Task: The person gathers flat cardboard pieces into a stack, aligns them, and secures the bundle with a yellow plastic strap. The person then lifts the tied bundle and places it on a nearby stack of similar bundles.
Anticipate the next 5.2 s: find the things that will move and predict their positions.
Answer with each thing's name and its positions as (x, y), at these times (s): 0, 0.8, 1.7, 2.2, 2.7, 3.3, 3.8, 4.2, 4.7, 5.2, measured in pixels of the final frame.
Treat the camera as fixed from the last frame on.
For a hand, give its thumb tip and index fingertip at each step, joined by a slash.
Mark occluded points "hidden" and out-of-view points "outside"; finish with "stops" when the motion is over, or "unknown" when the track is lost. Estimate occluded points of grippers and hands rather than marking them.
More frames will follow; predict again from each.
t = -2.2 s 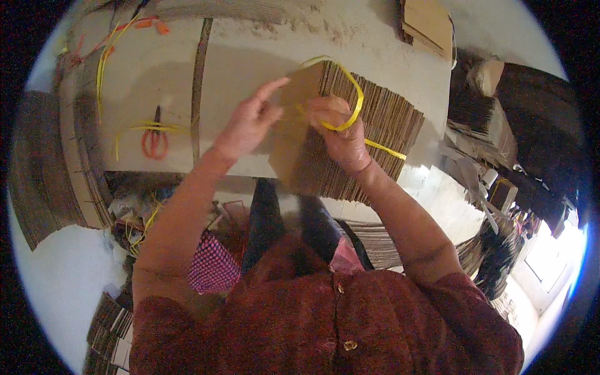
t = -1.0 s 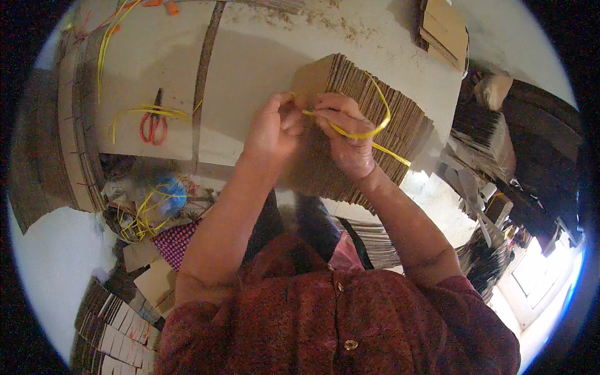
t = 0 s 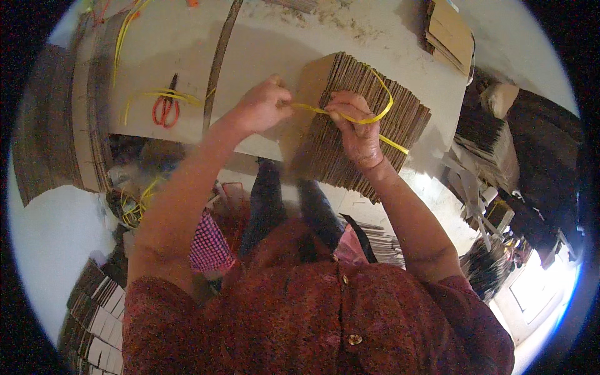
stack of brown cardboard pieces: (356, 124) (380, 126) (387, 131) (359, 132) (364, 133) (385, 133) (382, 129) (385, 132) (369, 132) (361, 135)
yellow plastic strap: (356, 120) (377, 140) (374, 136) (349, 130) (365, 140) (386, 142) (385, 142) (384, 142) (366, 137) (356, 140)
left hand: (296, 108)/(287, 107) (300, 78)/(303, 88) (287, 72)/(294, 79) (285, 93)/(272, 90) (285, 74)/(286, 79) (300, 112)/(290, 116) (300, 107)/(302, 101) (288, 87)/(297, 88) (294, 89)/(292, 95) (283, 103)/(280, 100)
right hand: (334, 115)/(331, 108) (352, 102)/(346, 125) (353, 89)/(346, 116) (345, 97)/(337, 119) (354, 109)/(347, 125) (368, 101)/(359, 124) (370, 100)/(362, 124) (365, 100)/(359, 123) (339, 114)/(339, 123) (329, 118)/(324, 124)

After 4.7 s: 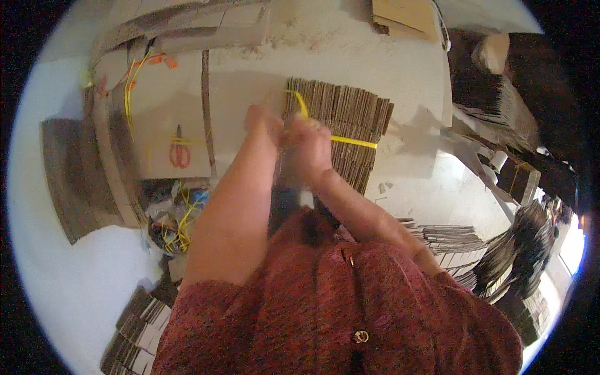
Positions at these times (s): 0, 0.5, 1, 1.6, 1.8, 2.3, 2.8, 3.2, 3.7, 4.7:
stack of brown cardboard pieces: (334, 134) (330, 138) (335, 139) (334, 135) (335, 137) (339, 140) (343, 138) (346, 137) stops
yellow plastic strap: (337, 139) (331, 143) (333, 143) (361, 146) (314, 135) (332, 138) (332, 136) (333, 135) (313, 134) (351, 140)
left hand: (272, 114)/(272, 119) (268, 128)/(265, 126) (271, 133)/(270, 125) (280, 105)/(277, 114) (294, 121)/(289, 123) (296, 120)/(289, 126) (281, 105)/(280, 123) (294, 108)/(291, 123) (286, 117)/(289, 125) (288, 107)/(284, 106)
right hand: (292, 130)/(294, 137) (284, 136)/(282, 142) (291, 127)/(287, 141) (330, 106)/(325, 119) (321, 92)/(310, 106) (393, 119)/(421, 114) (396, 126)/(377, 126) (384, 122)/(400, 110) (308, 94)/(308, 97) (321, 117)/(310, 138)

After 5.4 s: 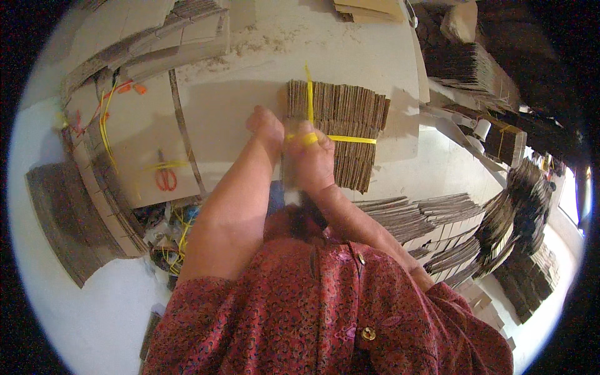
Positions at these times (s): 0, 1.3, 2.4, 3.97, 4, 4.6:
yellow plastic strap: (334, 138) (311, 142) (339, 138) (334, 141) (333, 140) (325, 142)
left hand: (259, 107)/(266, 113) (287, 127)/(283, 133) (267, 121)/(269, 129) (276, 127)/(277, 128) (274, 127)/(275, 130) (251, 126)/(259, 128)
right hand: (304, 124)/(298, 145) (337, 141)/(339, 135) (289, 122)/(285, 131) (284, 128)/(281, 118) (284, 131)/(281, 121) (280, 137)/(276, 134)

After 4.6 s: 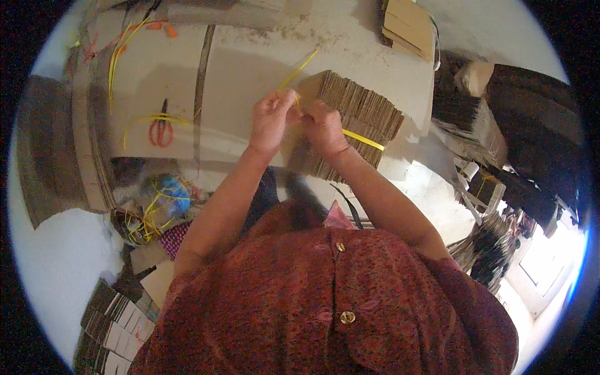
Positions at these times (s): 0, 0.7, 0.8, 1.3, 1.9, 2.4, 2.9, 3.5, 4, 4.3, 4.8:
stack of brown cardboard pieces: (344, 127) (344, 127) (344, 127) (344, 127) (344, 127) (344, 127) (344, 127) (351, 124) (351, 109) (354, 108) (357, 116)
yellow plastic strap: (349, 134) (352, 136) (353, 135) (352, 134) (351, 135) (359, 138) (356, 138) (327, 147) (299, 60) (309, 53) (312, 49)
left hand: (289, 96)/(294, 101) (300, 113)/(300, 109) (300, 116)/(302, 110) (301, 117)/(307, 114) (305, 111)/(300, 114) (301, 116)/(302, 115) (297, 113)/(296, 110) (318, 83)/(324, 83) (312, 111)/(305, 91) (328, 103)/(311, 78) (327, 107)/(311, 84)
right hand: (306, 118)/(304, 114) (311, 119)/(314, 103) (312, 119)/(315, 104) (313, 118)/(313, 112) (311, 123)/(312, 118) (316, 125)/(318, 124) (321, 131)/(324, 129) (414, 125)/(391, 114) (395, 136)/(392, 120) (397, 118)/(386, 113) (401, 121)/(387, 118)

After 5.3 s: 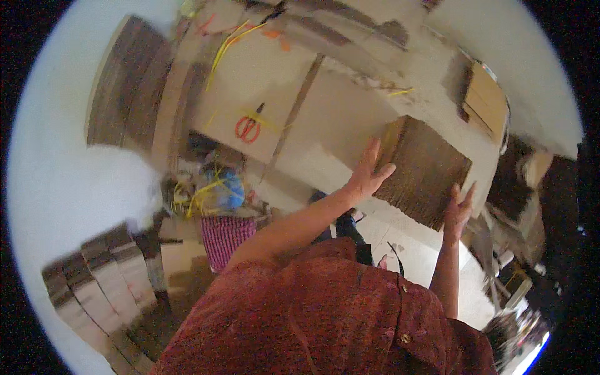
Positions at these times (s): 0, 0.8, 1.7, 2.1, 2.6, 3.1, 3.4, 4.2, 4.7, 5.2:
stack of brown cardboard pieces: (420, 171) (402, 166) (400, 161) (413, 172) (422, 179) stops
yellow plastic strap: (397, 136) (470, 180) stops
yellow plastic strap: hidden (199, 202) (209, 187) (253, 198) (299, 196) (294, 182) (310, 200) (314, 189) (373, 228) (221, 61)
left hand: (387, 168)/(375, 142) (228, 220)/(225, 217) (217, 199)/(217, 199) (256, 204)/(257, 203) (289, 190)/(294, 191) (239, 151)/(243, 148) (259, 153)/(262, 149) (171, 80)/(171, 74) (391, 255)/(398, 250) (248, 41)/(248, 43)
right hand: (454, 185)/(466, 177) (412, 155)/(419, 131) (413, 165)/(418, 136) (392, 163)/(404, 137) (308, 224)/(308, 223) (357, 249)/(360, 249) (373, 269)/(377, 269) (425, 301)/(424, 301) (409, 267)/(411, 267) (468, 217)/(472, 211)

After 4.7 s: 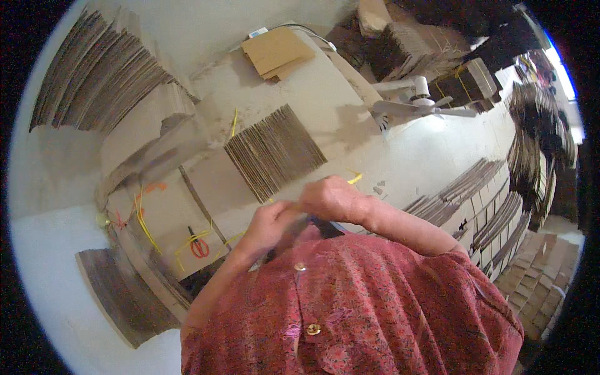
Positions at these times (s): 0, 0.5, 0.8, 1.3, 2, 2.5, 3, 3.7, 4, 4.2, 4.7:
stack of brown cardboard pieces: (276, 153) (276, 153) (276, 152) (329, 163) (333, 167) (333, 167) (332, 168) (339, 167) (330, 160) (330, 157) (277, 127)
yellow plastic strap: (234, 124) (234, 124) (234, 124) (234, 124) (234, 124) (234, 124) (234, 124) (295, 188) (265, 184) (282, 145) (243, 126)
yellow plastic strap: (291, 211) (143, 227) (237, 181) (266, 193) (280, 126) (274, 137) (265, 151) stops
left hand: (287, 216)/(292, 208) (130, 214)/(131, 215) (227, 178)/(230, 177) (280, 166)/(282, 169) (258, 128)/(261, 123) (201, 170)/(198, 159) (277, 175)/(286, 160) (276, 204)/(275, 200) (301, 176)/(297, 167) (296, 174)/(291, 165) (256, 143)/(249, 138)
right hand: (309, 207)/(312, 205) (315, 129)/(319, 120) (300, 134)/(307, 127) (350, 152)/(353, 147) (307, 82)/(303, 91) (338, 95)/(340, 103) (365, 129)/(365, 125) (374, 141)/(366, 149) (370, 141)/(363, 148) (374, 138)/(368, 144) (325, 101)/(319, 106)

